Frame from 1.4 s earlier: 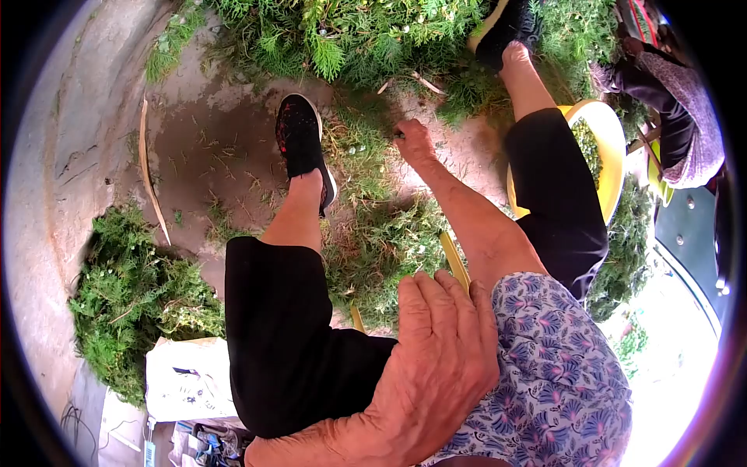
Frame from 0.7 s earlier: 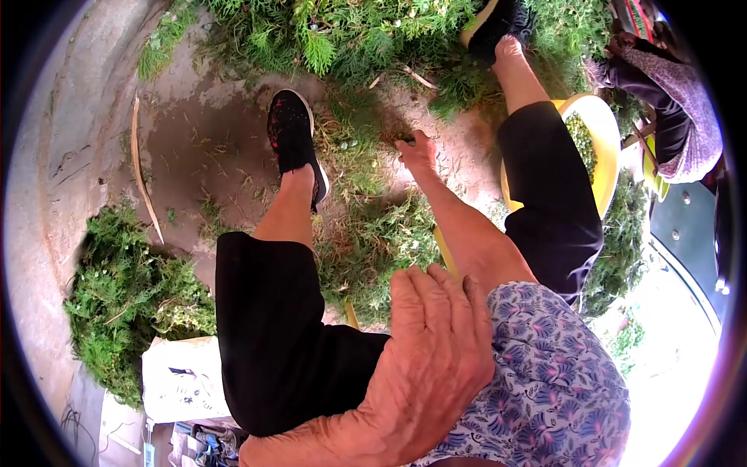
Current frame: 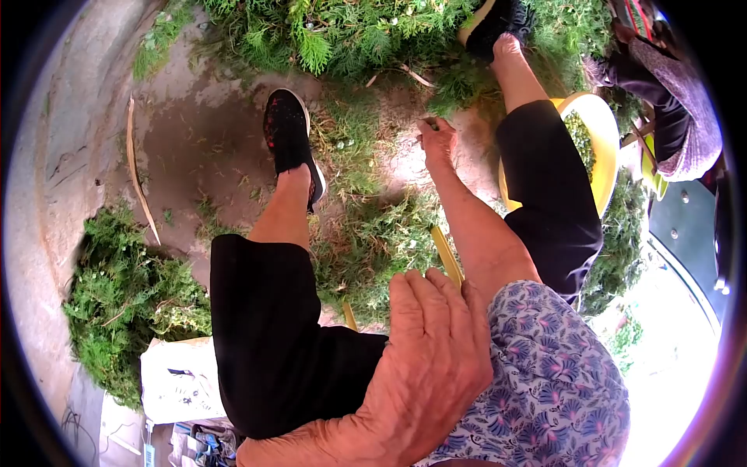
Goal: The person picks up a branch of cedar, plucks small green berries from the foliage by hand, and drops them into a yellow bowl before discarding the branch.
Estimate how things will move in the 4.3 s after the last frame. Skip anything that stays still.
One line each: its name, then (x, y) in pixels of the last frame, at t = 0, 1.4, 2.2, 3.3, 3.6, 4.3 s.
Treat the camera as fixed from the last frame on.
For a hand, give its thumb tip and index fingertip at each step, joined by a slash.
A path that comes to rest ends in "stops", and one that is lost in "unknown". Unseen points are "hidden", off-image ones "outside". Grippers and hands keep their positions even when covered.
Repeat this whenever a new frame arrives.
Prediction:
left hand: (452, 318)/(460, 274) (445, 305)/(448, 257) (457, 334)/(454, 321) (456, 349)/(441, 304) (453, 347)/(448, 303) (463, 353)/(465, 342)
right hand: (420, 124)/(420, 121) (436, 101)/(436, 99) (451, 157)/(446, 148) (350, 148)/(339, 136) (355, 156)/(342, 142) (600, 196)/(613, 187)

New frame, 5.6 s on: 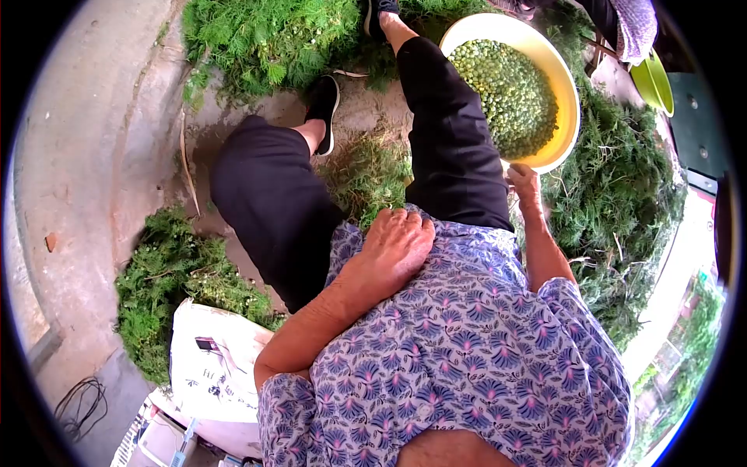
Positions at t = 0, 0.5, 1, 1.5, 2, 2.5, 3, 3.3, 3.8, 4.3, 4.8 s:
cedar branch with berries: (315, 56) (315, 56) (315, 56) (315, 56) (315, 56) (315, 56) (315, 56) (315, 56) (315, 56) (315, 56) (301, 64)
left hand: (422, 240)/(429, 221) (416, 242)/(423, 222) (412, 249)/(420, 236) (416, 258)/(417, 255) (414, 255)/(417, 236) (408, 256)/(409, 236) (415, 256)/(419, 235) (406, 250)/(403, 241) (359, 94)/(376, 82) (319, 104)/(322, 82) (301, 99)/(303, 82)
right hand: (509, 169)/(509, 165) (502, 165)/(501, 162) (497, 167)/(497, 167) (511, 175)/(509, 177) (500, 177)/(498, 178) (481, 154)/(481, 152) (508, 156)/(502, 161) (516, 114)/(512, 111) (368, 23)/(370, 17) (358, 84)/(357, 74) (344, 96)/(349, 81)

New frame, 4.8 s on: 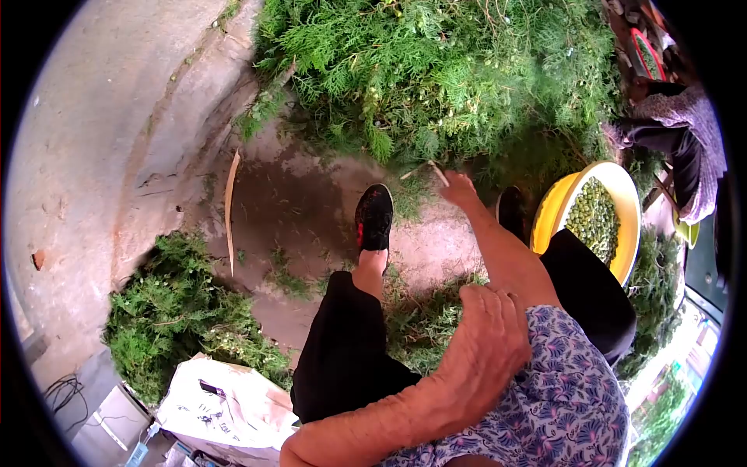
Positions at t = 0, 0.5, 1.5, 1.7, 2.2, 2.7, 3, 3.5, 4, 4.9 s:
cedar branch with berries: (409, 138) (405, 132) (509, 312) (540, 342) (657, 252) (412, 187) (383, 208) (417, 185) (496, 224) (581, 232)
left hand: (497, 330)/(500, 297) (509, 319)/(512, 303) (273, 186)/(264, 136) (228, 177)/(234, 136) (346, 158)/(366, 140) (195, 120)/(296, 44) (302, 115)/(297, 44) (494, 264)/(489, 45) (542, 307)/(561, 185) (557, 272)/(578, 215)
right hand: (441, 192)/(449, 172) (412, 167)/(426, 172) (560, 328)/(560, 322) (584, 341)/(584, 332) (621, 328)/(626, 313) (557, 315)/(570, 287) (544, 333)/(544, 270) (510, 253)/(483, 246) (608, 142)/(595, 132) (647, 173)/(634, 172)

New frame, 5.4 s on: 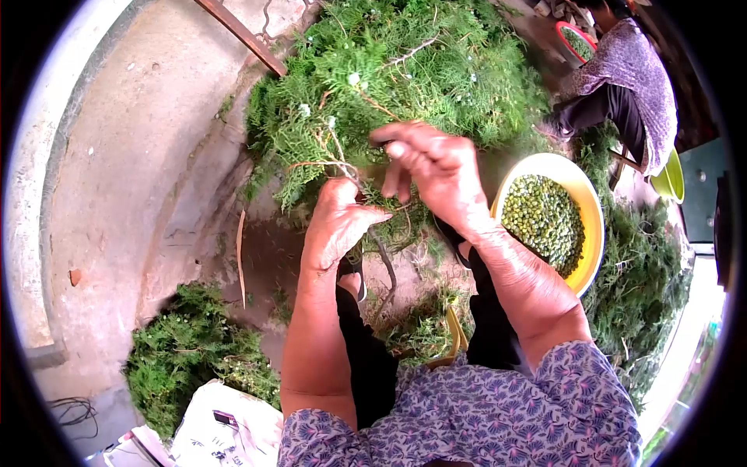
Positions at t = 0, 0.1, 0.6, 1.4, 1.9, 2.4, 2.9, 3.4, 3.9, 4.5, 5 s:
cedar branch with berries: (368, 187) (368, 187) (363, 188) (378, 172) (391, 176) (362, 199) (358, 194) (359, 192) (364, 192) (352, 185) (367, 184)
small handful of green berries: hidden hidden hidden hidden hidden hidden (358, 155) (365, 159) (373, 162) (395, 182) (396, 167)
left hand: (387, 213)/(386, 198) (392, 214)/(394, 203) (379, 215)/(388, 203) (378, 208)/(380, 183) (316, 164)/(319, 161) (359, 167)/(351, 159) (339, 162)/(345, 160) (353, 166)/(357, 166) (348, 168)/(354, 172) (311, 165)/(317, 186) (343, 178)/(344, 183)
right hand: (392, 150)/(377, 143) (379, 166)/(359, 155) (366, 173)/(361, 173) (399, 141)/(400, 155) (382, 161)/(386, 171) (357, 198)/(364, 190) (357, 168)/(357, 158) (364, 167)/(361, 158) (382, 150)/(369, 159) (387, 154)/(377, 172) (365, 162)/(369, 176)

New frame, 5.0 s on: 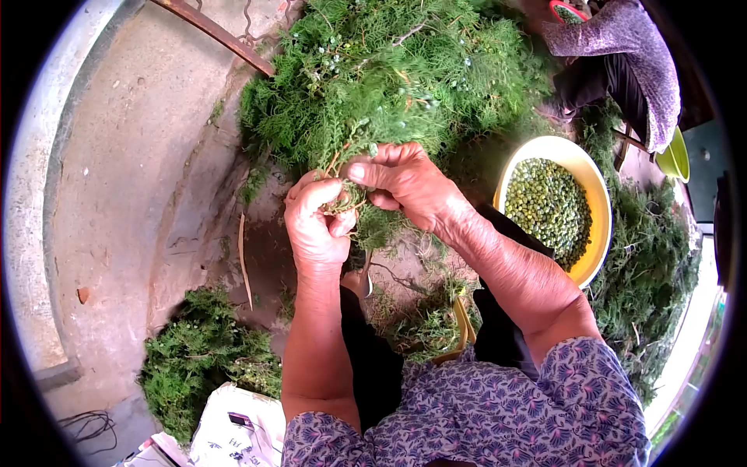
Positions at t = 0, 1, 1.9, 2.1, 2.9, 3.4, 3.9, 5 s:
small handful of green berries: (381, 167) (383, 139) (388, 145) (379, 150) (393, 160) (402, 190) (394, 193) (386, 193)
left hand: (327, 182)/(330, 187) (335, 175)/(334, 181) (350, 169)/(346, 161) (347, 166)/(347, 163) (340, 171)/(344, 167) (348, 177)/(352, 179) (336, 179)/(343, 175) (337, 177)/(344, 188)
right hand: (349, 165)/(355, 178) (373, 147)/(369, 133) (371, 150)/(365, 141) (364, 159)/(360, 153) (387, 127)/(377, 131) (366, 159)/(357, 159) (364, 157)/(362, 166) (357, 159)/(349, 160)

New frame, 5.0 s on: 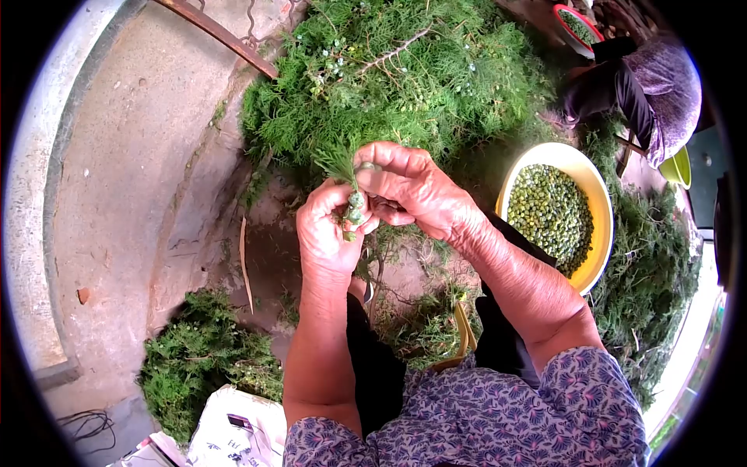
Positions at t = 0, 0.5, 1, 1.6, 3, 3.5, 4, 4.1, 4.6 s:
cedar branch with berries: (358, 201) (353, 197) (360, 198) (360, 191) (378, 197) (404, 224) (466, 254) (476, 273) (442, 351)
small handful of green berries: (392, 204) (402, 191) (396, 193) (404, 181) (410, 155) hidden hidden hidden hidden
left hand: (342, 187)/(348, 198) (330, 170)/(338, 173) (350, 172)/(357, 173) (340, 165)/(345, 165) (378, 174)/(374, 175) (345, 181)/(372, 201) (383, 203)/(420, 223) (388, 230)/(429, 252) (408, 355)/(407, 350)
right hand: (363, 170)/(355, 171) (384, 137)/(371, 160) (373, 151)/(367, 165) (387, 139)/(378, 152) (386, 160)/(382, 160) (580, 173)/(569, 168) (552, 275)/(528, 267) (493, 272)/(464, 275) (457, 336)/(469, 354)

